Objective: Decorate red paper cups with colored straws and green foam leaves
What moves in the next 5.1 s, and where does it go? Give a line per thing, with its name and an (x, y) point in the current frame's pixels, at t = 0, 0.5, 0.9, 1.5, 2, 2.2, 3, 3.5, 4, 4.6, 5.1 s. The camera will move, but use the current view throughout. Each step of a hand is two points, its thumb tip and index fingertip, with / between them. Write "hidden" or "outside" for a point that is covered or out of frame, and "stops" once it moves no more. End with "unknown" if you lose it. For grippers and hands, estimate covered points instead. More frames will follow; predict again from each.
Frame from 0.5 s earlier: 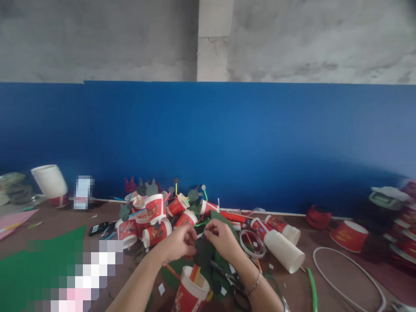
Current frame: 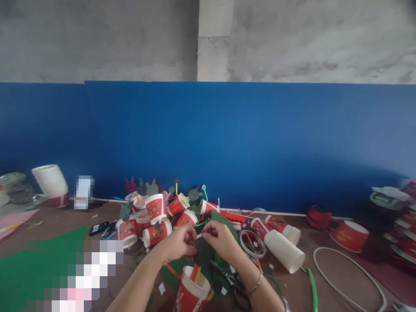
red paper cup with orange straws and green foam figure: (192, 292) (192, 293) (191, 293) (194, 293) (195, 294) (180, 289) (172, 285) stops
left hand: (196, 255)/(194, 240) (196, 255)/(194, 241) (198, 255)/(194, 240) (200, 255)/(195, 239) (199, 255)/(197, 246) (187, 248)/(184, 240) (171, 240)/(170, 235) (171, 247)/(173, 239) (172, 243)/(174, 238) (193, 239)/(194, 238) (201, 236)/(197, 235)
right hand: (205, 235)/(203, 236) (204, 236)/(202, 236) (203, 243)/(201, 236) (203, 246)/(198, 231) (203, 240)/(197, 226) (205, 230)/(200, 224) (213, 262)/(204, 255) (222, 260)/(212, 254) (217, 263)/(212, 259) (209, 255)/(205, 258) (202, 240)/(204, 243)

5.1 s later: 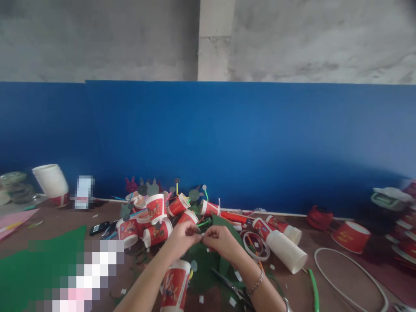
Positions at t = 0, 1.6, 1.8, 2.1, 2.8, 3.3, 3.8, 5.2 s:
thin white tape roll: (256, 246) (250, 240) (245, 226) (246, 224) (250, 219) (252, 222) (252, 223) (204, 234)
dark green cut foam sheet: (215, 254) (215, 254) (222, 247) (228, 245) (233, 243) (234, 244) (232, 244) (218, 255)
left hand: (202, 236)/(198, 236) (200, 241)/(204, 223) (203, 238)/(204, 226) (205, 238)/(202, 240) (208, 239)/(206, 245) (208, 239)/(207, 246) (209, 239)/(208, 246) (208, 249)/(201, 253)
right hand: (203, 240)/(205, 243) (246, 232)/(246, 228) (250, 230)/(246, 228) (251, 227)/(244, 228) (252, 221)/(244, 211) (253, 225)/(251, 224) (253, 228)/(251, 227) (201, 236)/(205, 241)

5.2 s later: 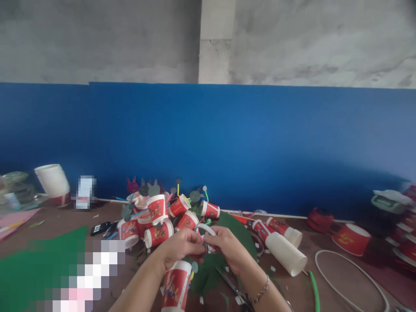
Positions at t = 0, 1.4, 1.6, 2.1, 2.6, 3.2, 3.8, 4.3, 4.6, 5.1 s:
thin white tape roll: (205, 234) (207, 226) (207, 225) (211, 237) (234, 231) (246, 243) stops
left hand: (209, 250)/(202, 253) (206, 230)/(205, 233) (208, 228)/(206, 233) (207, 230)/(207, 236) (195, 215)/(197, 221) (201, 219)/(204, 227) (203, 220)/(205, 229) (191, 215)/(196, 218) (199, 218)/(206, 223) (206, 228)/(203, 235)
right hand: (202, 236)/(206, 242) (208, 233)/(214, 246) (210, 230)/(216, 243) (210, 232)/(219, 244) (236, 235)/(233, 237) (207, 224)/(209, 234) (208, 227)/(210, 233) (211, 228)/(209, 226) (207, 237)/(201, 222) (211, 220)/(213, 219)

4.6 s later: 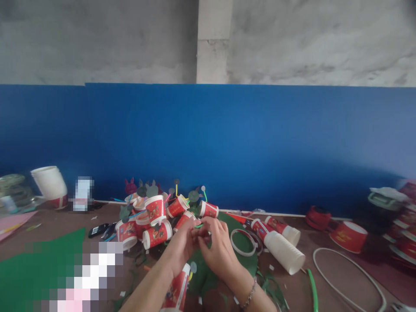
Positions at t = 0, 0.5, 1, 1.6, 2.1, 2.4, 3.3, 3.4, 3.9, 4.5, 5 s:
left hand: (197, 218)/(204, 223) (204, 228)/(201, 236) (200, 223)/(201, 227) (201, 225)/(203, 227) (201, 225)/(203, 229) (201, 224)/(203, 228) (206, 228)/(205, 225) (205, 226)/(203, 228) (201, 226)/(200, 234) stops
right hand: (205, 237)/(199, 222) (209, 221)/(212, 219) (204, 226)/(204, 229) (204, 226)/(204, 230) (204, 226)/(203, 230) (204, 226)/(203, 231) (206, 222)/(204, 231) (206, 222)/(205, 231) (207, 224)/(207, 221) (206, 227)/(203, 231) (206, 228)/(203, 232)

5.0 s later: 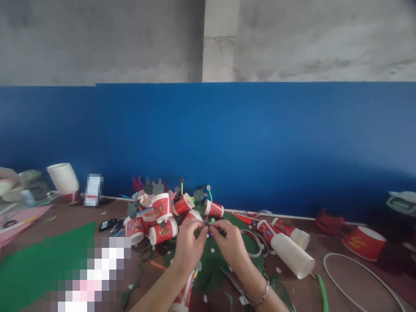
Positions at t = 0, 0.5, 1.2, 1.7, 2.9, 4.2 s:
red paper cup with orange straws and green foam figure: (184, 293) (184, 293) (180, 285) (188, 292) (204, 294) (205, 291)
small purple decoration: (207, 224) (215, 230) (208, 234) stops
left hand: (205, 226)/(207, 231) (203, 229)/(203, 235) (183, 236)/(184, 237) (190, 248)/(192, 237) (200, 250)/(195, 237) (204, 240)/(195, 242)
right hand: (212, 227)/(209, 231) (220, 229)/(218, 239) (212, 237)/(208, 239) (214, 239)/(210, 239) (210, 238)/(208, 238) (210, 234)/(210, 226)

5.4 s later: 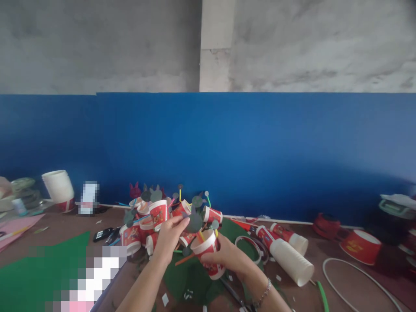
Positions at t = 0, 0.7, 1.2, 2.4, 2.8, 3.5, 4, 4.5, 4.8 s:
red paper cup with orange straws and green foam figure: (209, 255) (214, 241) (207, 252) (212, 250) (211, 255) stops
thin white tape roll: (248, 250) (248, 250) (248, 250) (216, 231) (214, 233) (211, 232) (215, 233) (235, 228) hidden
dark green cut foam sheet: (205, 279) (205, 279) (205, 279) (225, 267) (224, 268) (224, 268) (224, 268) (234, 264) (233, 265)
left hand: (190, 216)/(191, 220) (192, 244)/(191, 236) (192, 281)/(200, 274) (207, 232)/(207, 236) (211, 241)/(212, 230) (209, 237)/(210, 240) (209, 237)/(210, 241) (200, 222)/(201, 230) (200, 225)/(206, 233)

